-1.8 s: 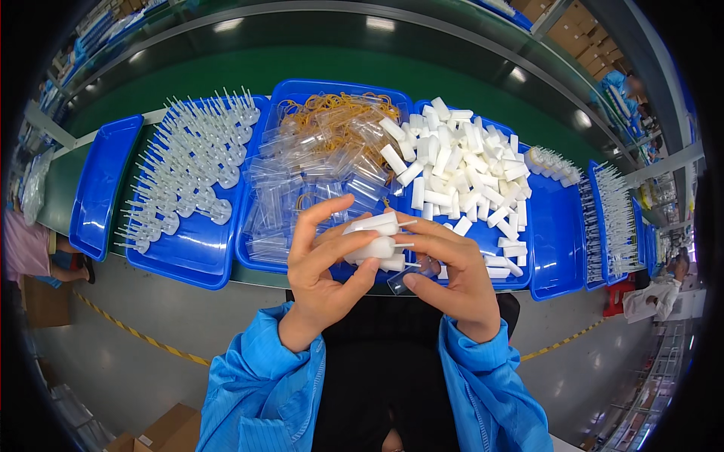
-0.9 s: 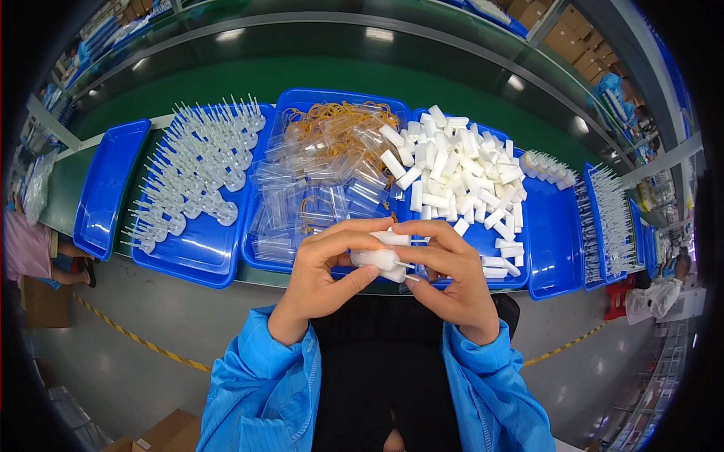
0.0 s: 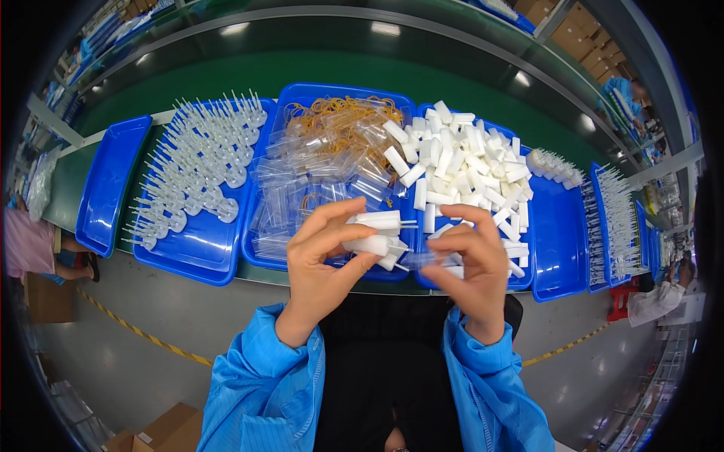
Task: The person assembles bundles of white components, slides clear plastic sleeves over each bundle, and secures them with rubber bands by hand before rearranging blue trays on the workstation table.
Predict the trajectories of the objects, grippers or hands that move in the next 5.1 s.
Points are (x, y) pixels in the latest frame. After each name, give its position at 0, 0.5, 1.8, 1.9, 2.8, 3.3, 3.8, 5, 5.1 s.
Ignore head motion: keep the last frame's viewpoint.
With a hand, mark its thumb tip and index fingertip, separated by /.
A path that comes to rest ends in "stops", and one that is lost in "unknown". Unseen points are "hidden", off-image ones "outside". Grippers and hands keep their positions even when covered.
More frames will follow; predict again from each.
bundle of white components with thin stems: (377, 237) (380, 232) (380, 237) (387, 234) (391, 227) (304, 199) (330, 226) (361, 236) (364, 238)
clear plastic sleeve: (430, 261) (440, 238) (421, 239) (426, 228) (400, 219) hidden hidden hidden hidden
clear plastic sleeve: hidden hidden hidden hidden hidden hidden (397, 224) (393, 256) (393, 256)
left hand: (376, 254)/(377, 227) (389, 255)/(383, 229) (386, 259)/(390, 238) (391, 258)/(395, 232) (392, 251)/(373, 214) (307, 223)/(281, 189) (309, 239)/(309, 235) (363, 249)/(352, 226) (368, 249)/(361, 229)
right hand: (423, 271)/(428, 247) (445, 240)/(444, 217) (417, 246)/(423, 222) (422, 236)/(442, 203) (378, 250)/(406, 201) (373, 239)/(375, 225) (384, 239)/(392, 220) (387, 268)/(398, 241) (388, 268)/(400, 241)

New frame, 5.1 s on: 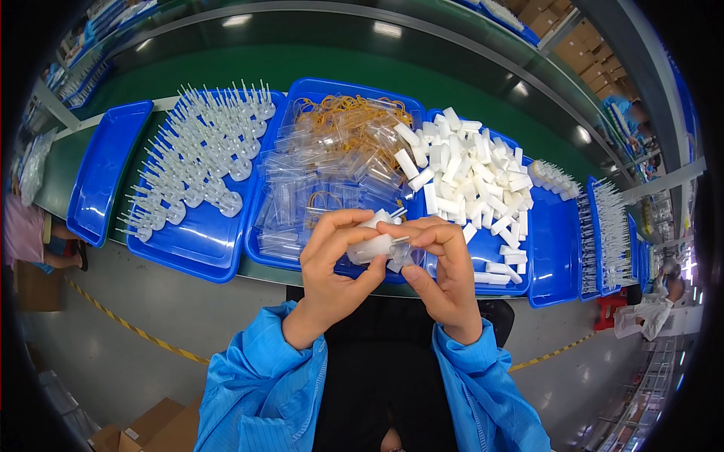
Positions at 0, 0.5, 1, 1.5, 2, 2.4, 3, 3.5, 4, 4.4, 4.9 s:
bundle of white components with thin stems: (376, 240) (378, 238) (373, 239) (374, 242) (385, 235) (390, 228) (382, 232) (330, 207) (355, 225) (353, 234) (353, 234)
clear plastic sleeve: (405, 259) (443, 238) (427, 246) (424, 244) (425, 226) (403, 210) (389, 222) hidden hidden hidden hidden
left hand: (378, 251)/(374, 231) (381, 251)/(379, 228) (381, 257)/(384, 232) (384, 259)/(386, 235) (389, 262)/(395, 226) (388, 252)/(383, 216) (388, 255)/(370, 218) (339, 232)/(328, 206) (360, 249)/(364, 227) (115, 215)/(93, 215) (89, 226)/(92, 224)
right hand: (399, 271)/(413, 245) (444, 253)/(453, 229) (430, 250)/(433, 230) (423, 248)/(426, 229) (412, 239)/(439, 198) (376, 254)/(421, 193) (375, 256)/(398, 206) (388, 234)/(391, 204) (388, 222)/(390, 214) (397, 224)/(396, 213) (401, 216)/(403, 208)

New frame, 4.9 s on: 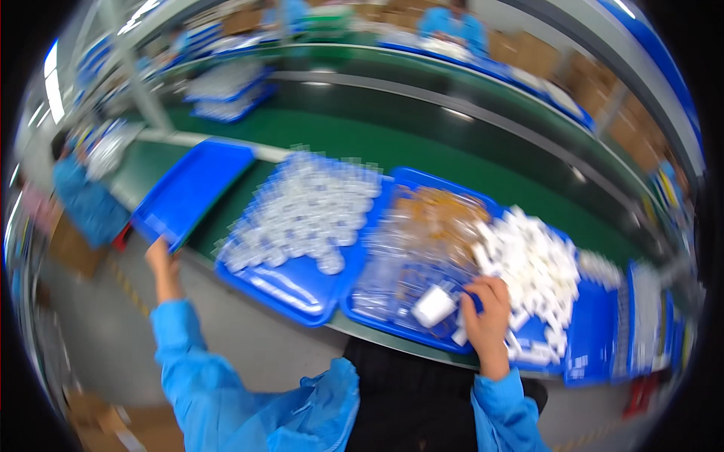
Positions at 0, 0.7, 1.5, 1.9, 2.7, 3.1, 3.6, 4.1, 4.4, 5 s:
empty blue tray: (192, 192) (427, 192) (562, 130) (545, 27) (183, 186) (194, 194) stops
blue tray of upright white stemmed parts: (227, 85) (227, 85) (227, 85) (227, 85) (227, 85) (227, 85) (279, 80) (304, 82) (297, 88) (196, 104)
left hand: (166, 233)/(169, 232) (238, 245)/(241, 216) (282, 61)/(383, 57) (298, 250)/(305, 154) (181, 214)/(175, 206) (185, 218)/(174, 218) (288, 100)/(288, 104) (309, 102)/(306, 108) (282, 117)/(278, 114) (156, 164)/(167, 147)
right hand: (469, 298)/(472, 292) (555, 343)/(505, 278) (673, 308)/(661, 244) (682, 243)/(658, 161) (434, 280)/(431, 237) (479, 295)/(478, 259) (525, 309)/(528, 291) (535, 306)/(540, 293) (539, 307)/(543, 294) (523, 313)/(525, 297)

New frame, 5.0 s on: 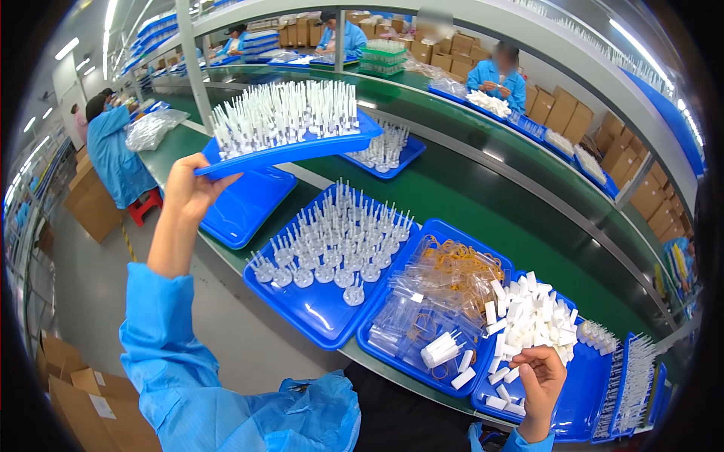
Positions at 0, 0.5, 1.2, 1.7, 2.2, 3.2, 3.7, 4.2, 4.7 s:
blue tray of upright white stemmed parts: (288, 133) hidden hidden (586, 18) (677, 128) stops
blue tray of upright white stemmed parts: (380, 149) (380, 149) (380, 149) (380, 149) (380, 149) (427, 162) (425, 150) (341, 119) outside
right hand: (520, 367)/(524, 353) (525, 386)/(530, 371) (538, 390)/(541, 380) (533, 383)/(534, 375) (523, 383)/(526, 375) (524, 383)/(529, 373) (519, 382)/(522, 373) (498, 376)/(500, 364) (507, 372)/(509, 362)

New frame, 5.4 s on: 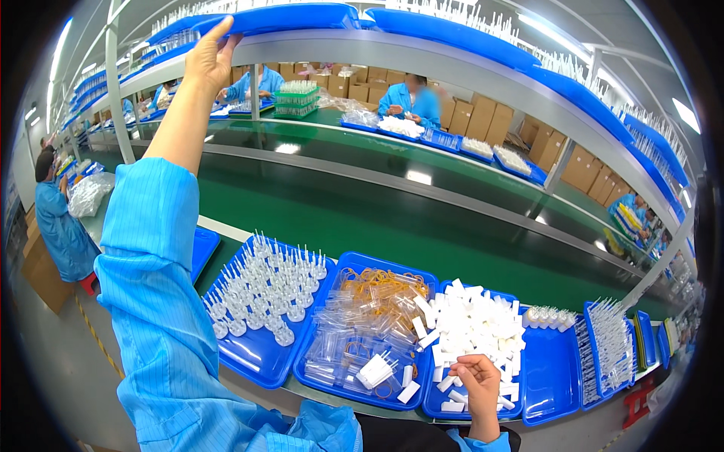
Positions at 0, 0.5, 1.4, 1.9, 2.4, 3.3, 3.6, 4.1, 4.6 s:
bundle of white components with thin stems: (376, 371) (376, 371) (376, 372) (401, 381) (371, 364) (373, 362) (357, 359) (367, 367) (379, 374)
clear plastic sleeve: hidden hidden hidden hidden hidden hidden (393, 378) (417, 374) (424, 376)
left hand: (232, 21)/(222, 23) (305, 61)/(293, 23) (371, 388)/(372, 364) (403, 396)/(393, 364) (376, 381)/(361, 349) (362, 374)/(362, 347) (346, 370)/(344, 343) (355, 378)/(354, 352) (367, 382)/(371, 360)
right hand: (459, 369)/(460, 361) (475, 380)/(477, 370) (469, 387)/(472, 375) (416, 401)/(424, 383) (419, 383)/(422, 368) (419, 377)/(431, 354) (398, 385)/(403, 374) (411, 381)/(418, 367) (437, 375)/(436, 362)

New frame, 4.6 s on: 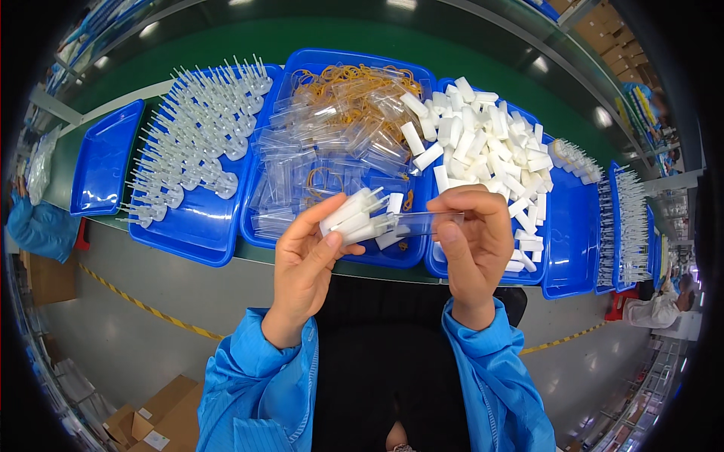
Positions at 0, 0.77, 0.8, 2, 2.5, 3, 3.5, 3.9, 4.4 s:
bundle of white components with thin stems: (355, 218) (362, 231) (362, 231) (365, 232) (363, 231) (362, 232) (360, 231) (362, 230) (375, 224)
clear plastic sleeve: (425, 224) (410, 274) (406, 278) (391, 271) (415, 244) (407, 240) (404, 235) (393, 237) (412, 208)
left hand: (337, 234)/(340, 195) (371, 255)/(359, 203) (371, 253)/(358, 201) (373, 253)/(375, 233) (369, 254)/(371, 229) (376, 253)/(373, 230) (376, 251)/(371, 231) (371, 249)/(369, 231) (372, 244)/(361, 208)
right hand: (447, 224)/(444, 199) (436, 258)/(421, 219) (429, 264)/(414, 221) (405, 264)/(387, 233) (425, 248)/(429, 226) (416, 243)/(423, 221) (405, 240)/(414, 220) (402, 251)/(411, 238) (368, 250)/(425, 184)

